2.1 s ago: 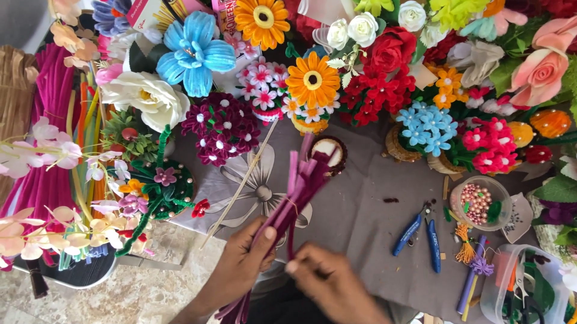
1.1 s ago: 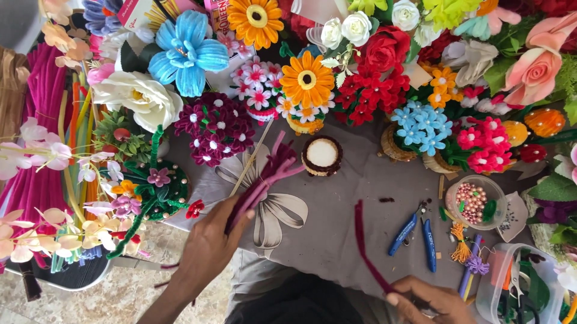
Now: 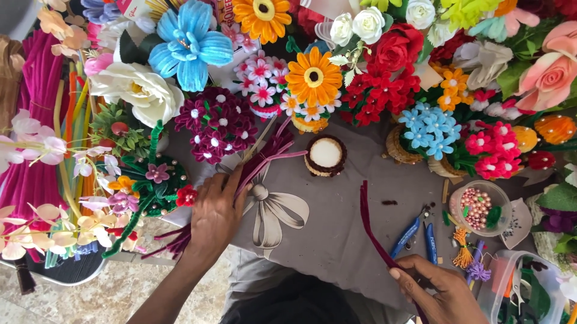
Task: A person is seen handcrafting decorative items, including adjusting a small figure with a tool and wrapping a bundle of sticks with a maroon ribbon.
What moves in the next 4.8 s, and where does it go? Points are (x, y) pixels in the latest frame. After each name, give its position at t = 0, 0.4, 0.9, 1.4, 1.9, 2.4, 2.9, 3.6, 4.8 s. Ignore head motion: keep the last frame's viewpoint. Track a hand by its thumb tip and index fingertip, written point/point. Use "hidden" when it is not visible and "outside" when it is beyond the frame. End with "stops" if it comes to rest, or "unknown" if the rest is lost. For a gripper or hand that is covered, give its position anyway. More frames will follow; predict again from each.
bundle of maroon pipe cleaners: (236, 187) (221, 184) (229, 180) stops
maroon pipe cleaner: (388, 259) (384, 256) (388, 250) (402, 224) (410, 198) (405, 196) (414, 203) (416, 243) (352, 218)
maroon pipe cleaner: (388, 259) (383, 256) (388, 250) (402, 220) (411, 195) (406, 193) (415, 201) (420, 200) (420, 200)
left hand: (249, 186)/(240, 165) (239, 181)/(234, 158) (252, 183)/(247, 164) (308, 223)/(306, 217) (392, 228)/(388, 222) (398, 186)/(397, 200) (388, 167)/(396, 174) (402, 196)/(409, 201) (364, 152)/(374, 155)
right hand: (394, 274)/(391, 276) (390, 268)/(390, 272) (393, 261)/(388, 261) (405, 234)/(405, 224) (402, 196)/(406, 192) (403, 203)/(403, 193) (418, 217)/(422, 217) (420, 260)/(421, 253) (343, 259)/(336, 272)

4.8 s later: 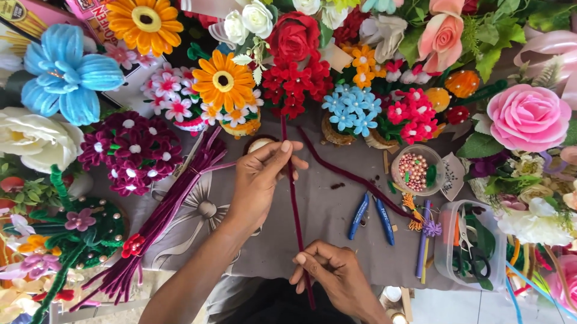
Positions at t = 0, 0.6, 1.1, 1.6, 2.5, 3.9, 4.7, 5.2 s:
maroon pipe cleaner: (296, 214) (301, 221) (309, 228) (306, 225) (296, 229) (306, 216) (310, 214) (356, 212)
left hand: (288, 147)/(302, 147) (294, 158)/(308, 153) (289, 161)/(299, 152) (283, 162)/(290, 151) (235, 175)/(233, 165) (302, 190)/(316, 194) (285, 186)/(301, 191) (306, 183)/(324, 188)
right hand: (298, 257)/(294, 271) (304, 265)/(299, 276) (321, 269)/(313, 280) (324, 267)/(313, 274) (340, 268)/(336, 273) (318, 252)/(313, 253) (356, 258)/(370, 249) (351, 208)/(340, 207)

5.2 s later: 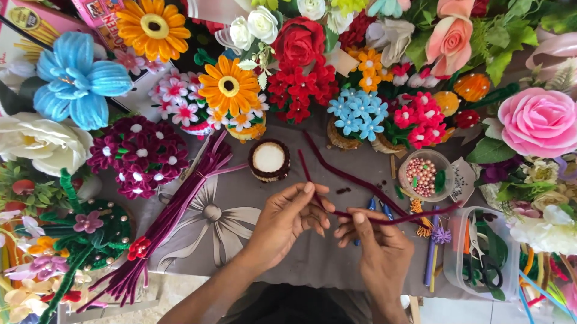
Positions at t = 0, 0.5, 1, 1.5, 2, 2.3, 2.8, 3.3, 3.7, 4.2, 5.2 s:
maroon pipe cleaner: (361, 218) (343, 217) (344, 217) (332, 231) (323, 209) (334, 201) (325, 202) (321, 201) stops
left hand: (310, 188)/(328, 194) (315, 192)/(330, 196) (297, 178)/(313, 182) (307, 176)/(322, 181) (307, 176)/(323, 180) (318, 192)/(323, 173) (328, 198)/(336, 196) (313, 185)/(321, 180) (313, 184)/(321, 181) (313, 183)/(322, 183) (309, 181)/(316, 183)
right hand: (355, 214)/(345, 213) (365, 207)/(358, 205) (396, 210)/(381, 195) (345, 225)/(343, 210) (330, 231)/(322, 231) (339, 223)/(331, 223) (333, 220)/(323, 220) (321, 229)/(340, 205) (325, 225)/(341, 209) (328, 222)/(340, 211) (328, 223)/(339, 213)

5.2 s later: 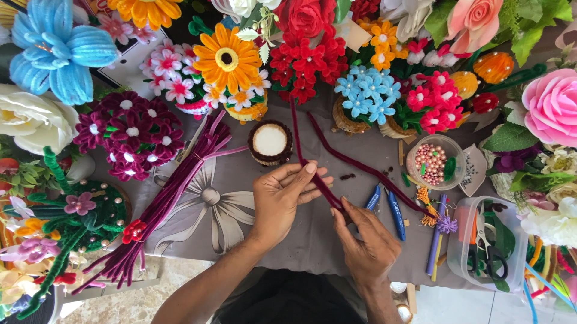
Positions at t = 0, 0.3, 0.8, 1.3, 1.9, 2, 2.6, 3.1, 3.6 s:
maroon pipe cleaner: (323, 187) (323, 187) (325, 209) (320, 214) (320, 204) (321, 204) (322, 202) (319, 186) (319, 183)
left hand: (312, 166)/(320, 169) (313, 167)/(322, 169) (331, 202)/(337, 196) (329, 206)/(336, 205) (326, 189)/(330, 181) (325, 188)/(327, 178) (325, 184)/(331, 173) (320, 160)/(329, 153) (315, 156)/(328, 152)
right hand: (331, 212)/(343, 202) (333, 212)/(343, 203) (351, 197)/(348, 185) (342, 189)/(345, 178) (333, 199)/(336, 191) (328, 201)/(334, 191) (326, 197)/(329, 191) (328, 193)/(328, 182) (326, 195)/(322, 198)

